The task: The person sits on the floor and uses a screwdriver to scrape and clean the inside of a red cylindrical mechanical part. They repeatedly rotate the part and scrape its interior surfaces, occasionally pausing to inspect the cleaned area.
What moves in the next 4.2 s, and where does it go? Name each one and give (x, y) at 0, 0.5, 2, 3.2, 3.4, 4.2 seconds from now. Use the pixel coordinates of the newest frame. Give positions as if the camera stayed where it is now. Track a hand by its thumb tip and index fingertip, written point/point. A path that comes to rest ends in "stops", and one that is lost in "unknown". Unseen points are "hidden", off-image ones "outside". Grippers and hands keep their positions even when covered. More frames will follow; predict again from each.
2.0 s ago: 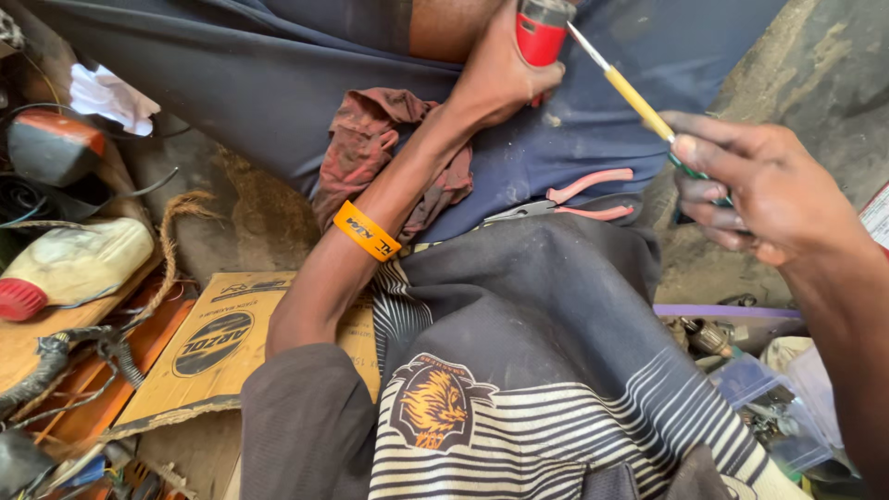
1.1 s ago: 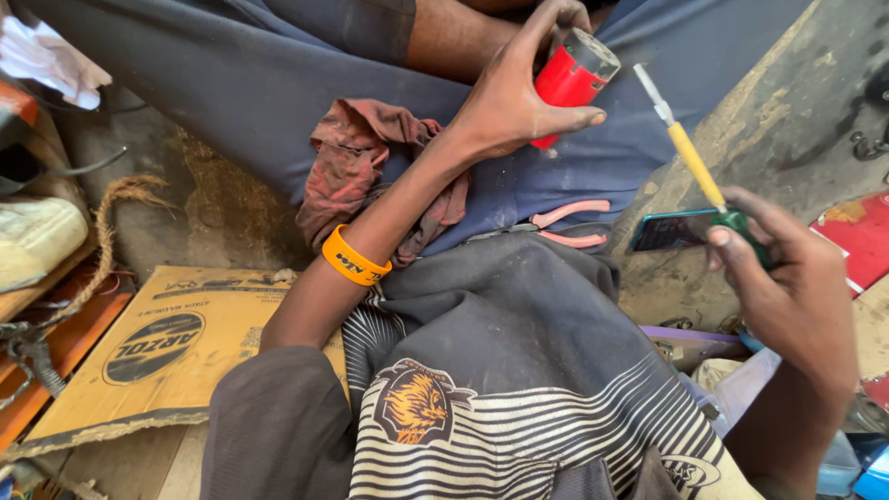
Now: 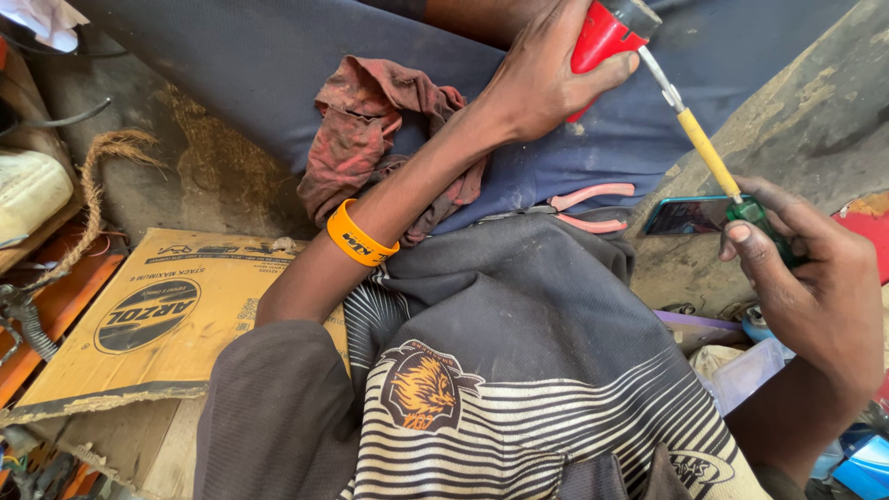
red cylindrical motor housing: (607, 37) (612, 38) (594, 15) (600, 5) (599, 9) (588, 16)
screwdriver with green handle and yellow shaft: (714, 161) (724, 164) (636, 136) (616, 119) (617, 123) (614, 128)
left hand: (633, 63)/(602, 17) (637, 82)/(611, 16) (614, 38)/(581, 0) (609, 14)/outside (605, 19)/outside (606, 30)/outside
right hand: (735, 229)/(741, 181) (744, 227)/(745, 178) (632, 189)/(649, 150) (598, 168)/(615, 127) stops

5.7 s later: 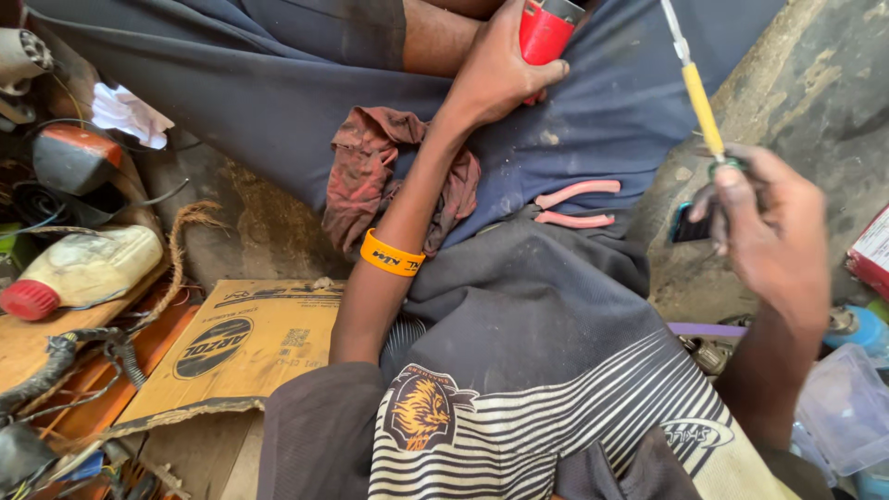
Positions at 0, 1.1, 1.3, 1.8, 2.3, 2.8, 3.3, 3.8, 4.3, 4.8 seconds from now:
red cylindrical motor housing: (546, 36) (535, 55) (537, 56) (539, 57) (544, 56) (534, 64) (534, 59) (517, 32) (525, 26) (522, 40)
screwdriver with green handle and yellow shaft: (706, 118) (589, 120) (583, 125) (584, 121) (584, 116) (577, 113) (580, 113) (567, 105) (592, 112) (633, 103)
left hand: (562, 68)/(545, 19) outside/(548, 24) (548, 7)/(547, 33) (550, 16)/(552, 34) (545, 11)/(552, 37) (561, 23)/(552, 42) (572, 11)/(554, 38) (574, 10)/(546, 26) (575, 37)/(537, 12) (571, 64)/(550, 46)
right hand: (713, 171)/(702, 150) (602, 177)/(612, 139) (592, 182)/(606, 144) (588, 180)/(602, 143) (585, 179)/(596, 142) (573, 168)/(585, 128) (578, 170)/(588, 126) (569, 157)/(577, 113) (597, 166)/(603, 125) (656, 149)/(655, 104)

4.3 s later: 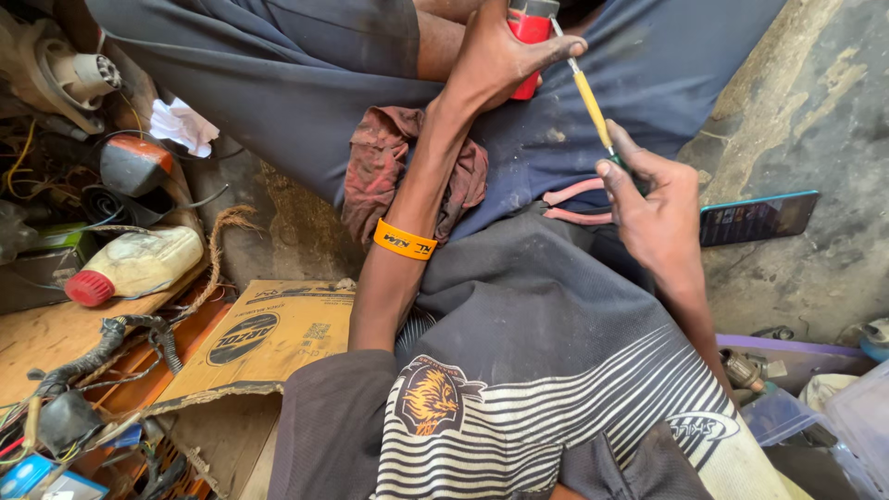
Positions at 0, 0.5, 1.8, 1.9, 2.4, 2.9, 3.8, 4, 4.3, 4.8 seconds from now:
red cylindrical motor housing: (529, 37) (527, 51) (526, 101) (529, 124) (526, 60) (538, 56) (532, 59) (536, 55) (526, 88) (563, 179)
screwdriver with green handle and yellow shaft: (596, 117) (634, 106) (635, 133) (640, 173) (622, 113) (616, 120) (625, 111) (634, 107) (620, 155) (639, 243)
left hand: (577, 46)/(541, 24) (575, 71)/(555, 55) (532, 125)/(530, 85) (534, 132)/(532, 92) (543, 91)/(532, 16) (551, 74)/(549, 59) (547, 74)/(551, 54) (549, 77)/(535, 59) (554, 102)/(542, 48) (598, 219)/(627, 115)
right hand: (601, 169)/(608, 129) (658, 150)/(656, 106) (666, 169)/(646, 137) (669, 195)/(645, 166) (658, 164)/(652, 158) (627, 167)/(621, 124) (647, 146)/(628, 111) (654, 140)/(627, 119) (650, 195)/(635, 161) (626, 244)/(623, 232)

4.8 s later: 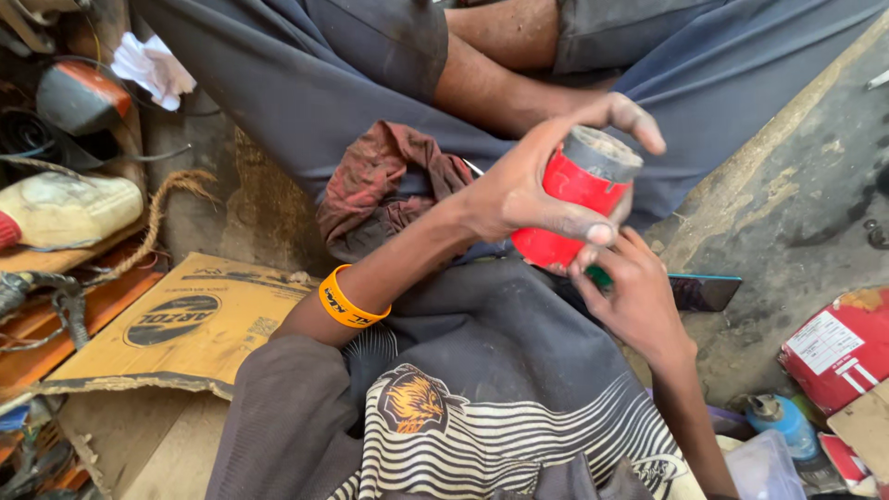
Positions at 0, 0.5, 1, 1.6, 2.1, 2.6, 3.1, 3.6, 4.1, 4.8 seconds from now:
red cylindrical motor housing: (576, 199) (602, 221) (678, 170) (674, 164) (679, 169) (674, 170) (671, 177) (663, 174) (651, 162) (655, 154)
screwdriver with green handle and yellow shaft: (594, 275) (513, 189) stops
left hand: (605, 241)/(643, 155) (610, 247)/(677, 181) (658, 132)/(682, 127) (634, 106)/(670, 119) (653, 112)/(674, 134) (658, 113)/(675, 125) (655, 123)/(677, 132) (631, 116)/(666, 131) (592, 112)/(642, 135) (584, 99)/(634, 126)
right hand: (583, 274)/(584, 262) (617, 312)/(761, 158) (732, 206)/(709, 98) (810, 215)/(744, 104) (761, 210)/(747, 112) (752, 220)/(735, 120) (738, 228)/(729, 126) (731, 210)/(713, 120) (649, 214)/(684, 108) (595, 192)/(670, 106)

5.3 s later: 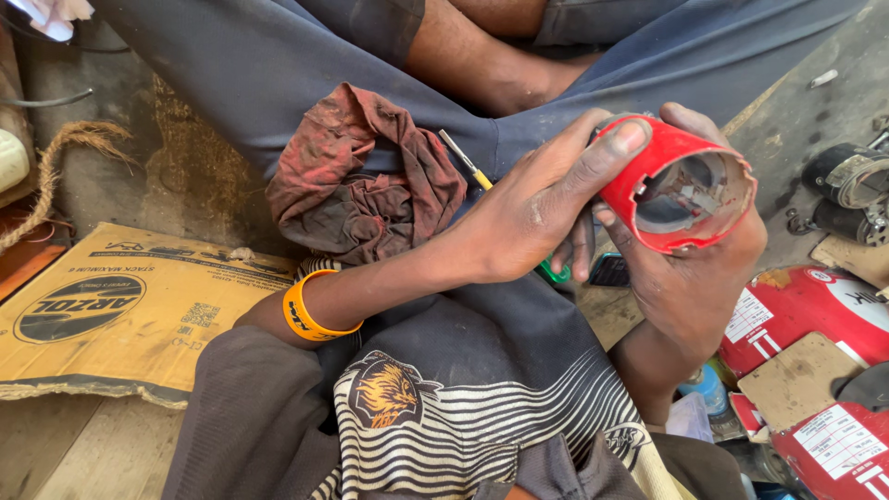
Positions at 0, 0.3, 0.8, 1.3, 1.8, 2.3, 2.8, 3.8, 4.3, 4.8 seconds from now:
red cylindrical motor housing: (675, 183) (674, 192) (648, 206) (647, 194) (640, 188) (644, 188) (653, 200) (576, 97) (585, 71) outside
left hand: (633, 118)/(649, 149) (629, 128)/(651, 159) (621, 141)/(664, 160) (682, 250)/(670, 122) (678, 247)/(649, 117) (680, 244)/(653, 120) (657, 221)/(682, 129) outside unknown
right hand: (585, 208)/(681, 126) (606, 202)/(687, 128) (612, 195)/(680, 146) (693, 227)/(669, 169) (687, 241)/(659, 163) (697, 231)/(645, 179) (697, 203)/(652, 173) (631, 77)/(552, 78) (655, 35)/(562, 46) outside

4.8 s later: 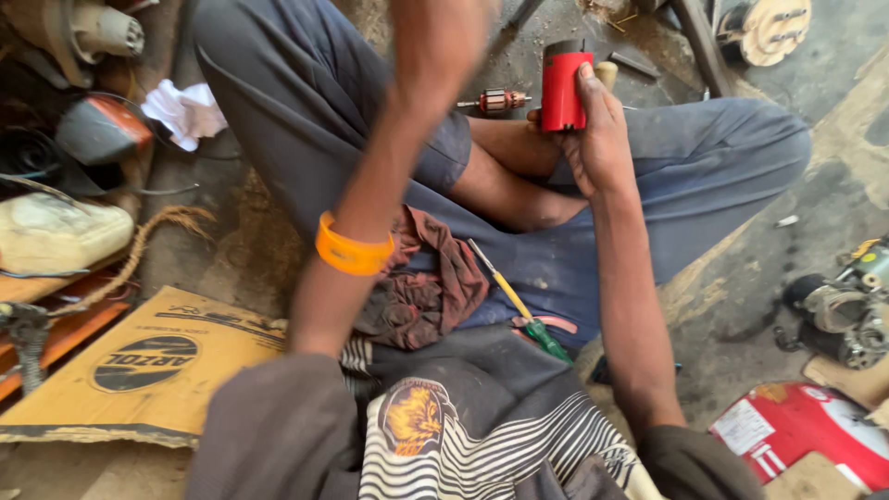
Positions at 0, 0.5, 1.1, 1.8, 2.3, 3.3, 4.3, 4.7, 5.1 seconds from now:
red cylindrical motor housing: (565, 87) (546, 74) (549, 77) (532, 105) (542, 155) (595, 164) (580, 177) stops
screwdriver with green handle and yellow shaft: (520, 304) (520, 304) (515, 293) (560, 280) (645, 285) (649, 284) (662, 287) (650, 286) (659, 286)
metal sprocket stand with legs: (517, 21) outside stops
left hand: outside (578, 54)/(561, 6) (584, 84)/(571, 2) (580, 74)/(570, 32) (572, 130)/(575, 115) (616, 161)/(615, 129) (614, 137)/(605, 144) (617, 140)/(602, 143) (618, 152)/(604, 146)
right hand: (590, 68)/(557, 77) (584, 291)/(594, 283) (520, 336)/(535, 304) (564, 310)/(560, 305) (618, 304)/(609, 303) (635, 322)/(640, 292) (653, 327)/(666, 301) (634, 323)/(632, 303) (642, 320)/(641, 299)

